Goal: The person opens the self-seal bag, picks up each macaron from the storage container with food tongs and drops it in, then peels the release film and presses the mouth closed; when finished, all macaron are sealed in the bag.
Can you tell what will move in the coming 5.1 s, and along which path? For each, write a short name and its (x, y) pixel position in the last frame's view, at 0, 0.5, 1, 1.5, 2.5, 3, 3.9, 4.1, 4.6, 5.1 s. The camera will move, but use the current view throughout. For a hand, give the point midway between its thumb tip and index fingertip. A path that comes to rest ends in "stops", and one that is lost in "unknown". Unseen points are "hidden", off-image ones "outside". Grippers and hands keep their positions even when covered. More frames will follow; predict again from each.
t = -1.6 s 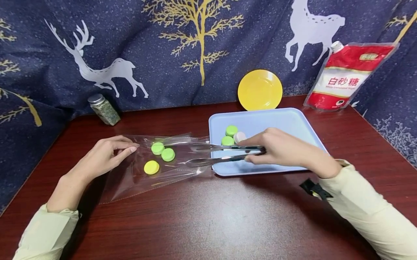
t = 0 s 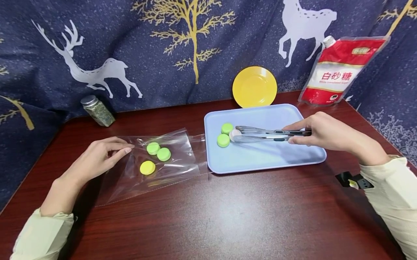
metal food tongs: (272, 134) (275, 133) (267, 132) (238, 140) (205, 154) (192, 158) (188, 156) stops
white macaron: (235, 135) (237, 134) (226, 132) (202, 145) (172, 161) (160, 167) stops
right hand: (287, 139) (291, 138) (282, 137) (253, 142) (221, 152) (207, 155) (204, 153) stops

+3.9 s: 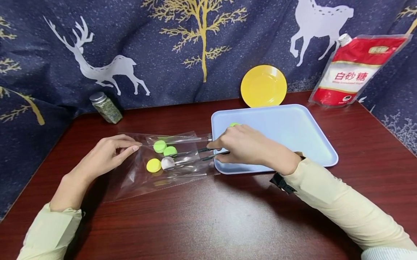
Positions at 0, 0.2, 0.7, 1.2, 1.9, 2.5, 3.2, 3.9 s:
metal food tongs: (195, 156) (196, 156) (193, 158) (195, 158) (196, 158) (205, 153) (267, 141) (265, 139)
right hand: (212, 153) (212, 154) (210, 155) (211, 156) (212, 155) (225, 153) (284, 143) (282, 142)

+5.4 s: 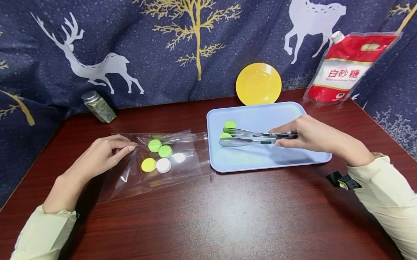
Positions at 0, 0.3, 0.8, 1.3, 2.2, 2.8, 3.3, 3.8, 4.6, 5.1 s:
metal food tongs: (259, 138) (258, 138) (259, 136) (252, 137) (219, 148) (206, 147) (200, 139) (199, 140) (206, 142) (206, 142)
green macaron: (225, 138) (225, 138) (225, 136) (217, 139) (188, 152) (178, 150) (176, 144) stops
right hand: (273, 142) (273, 142) (273, 141) (266, 143) (233, 148) (220, 147) (216, 143) (214, 144) (223, 146) (222, 144)

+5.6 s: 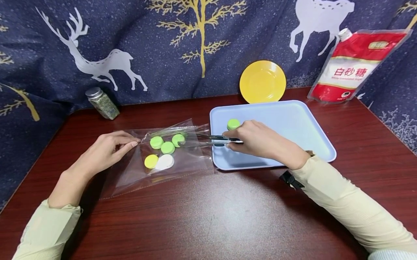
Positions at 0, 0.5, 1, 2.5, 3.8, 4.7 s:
metal food tongs: (209, 140) (236, 135) (271, 122) (265, 127) (263, 126) (255, 129)
green macaron: (233, 125) (233, 125) (233, 125) (233, 125) (230, 124) (221, 129)
right hand: (226, 143) (250, 138) (285, 127) (279, 132) (277, 133) (270, 136)

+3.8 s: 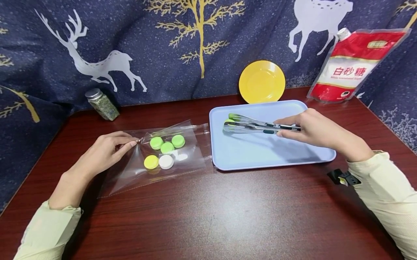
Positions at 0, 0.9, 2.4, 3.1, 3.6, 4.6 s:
metal food tongs: (262, 126) (254, 129) (225, 145) (211, 151) (208, 151) (221, 151)
green macaron: (229, 124) (221, 129) (194, 146) (181, 153) stops
right hand: (276, 133) (269, 136) (239, 148) (226, 152) (221, 152) (238, 153)

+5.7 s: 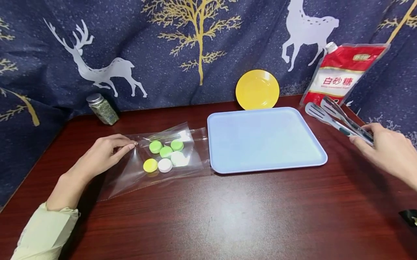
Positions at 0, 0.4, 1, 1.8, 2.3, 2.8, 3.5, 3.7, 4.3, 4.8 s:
metal food tongs: (340, 121) (343, 127) (341, 133) (348, 144) stops
left hand: (132, 145) (132, 146) (132, 146) (133, 146) (133, 146) (132, 147) (139, 136) (160, 129) (184, 133) (169, 124)
right hand: (357, 134) (358, 139) (356, 147) (257, 179) (200, 198) (197, 186) (191, 179) (191, 179) (191, 179) (185, 176)

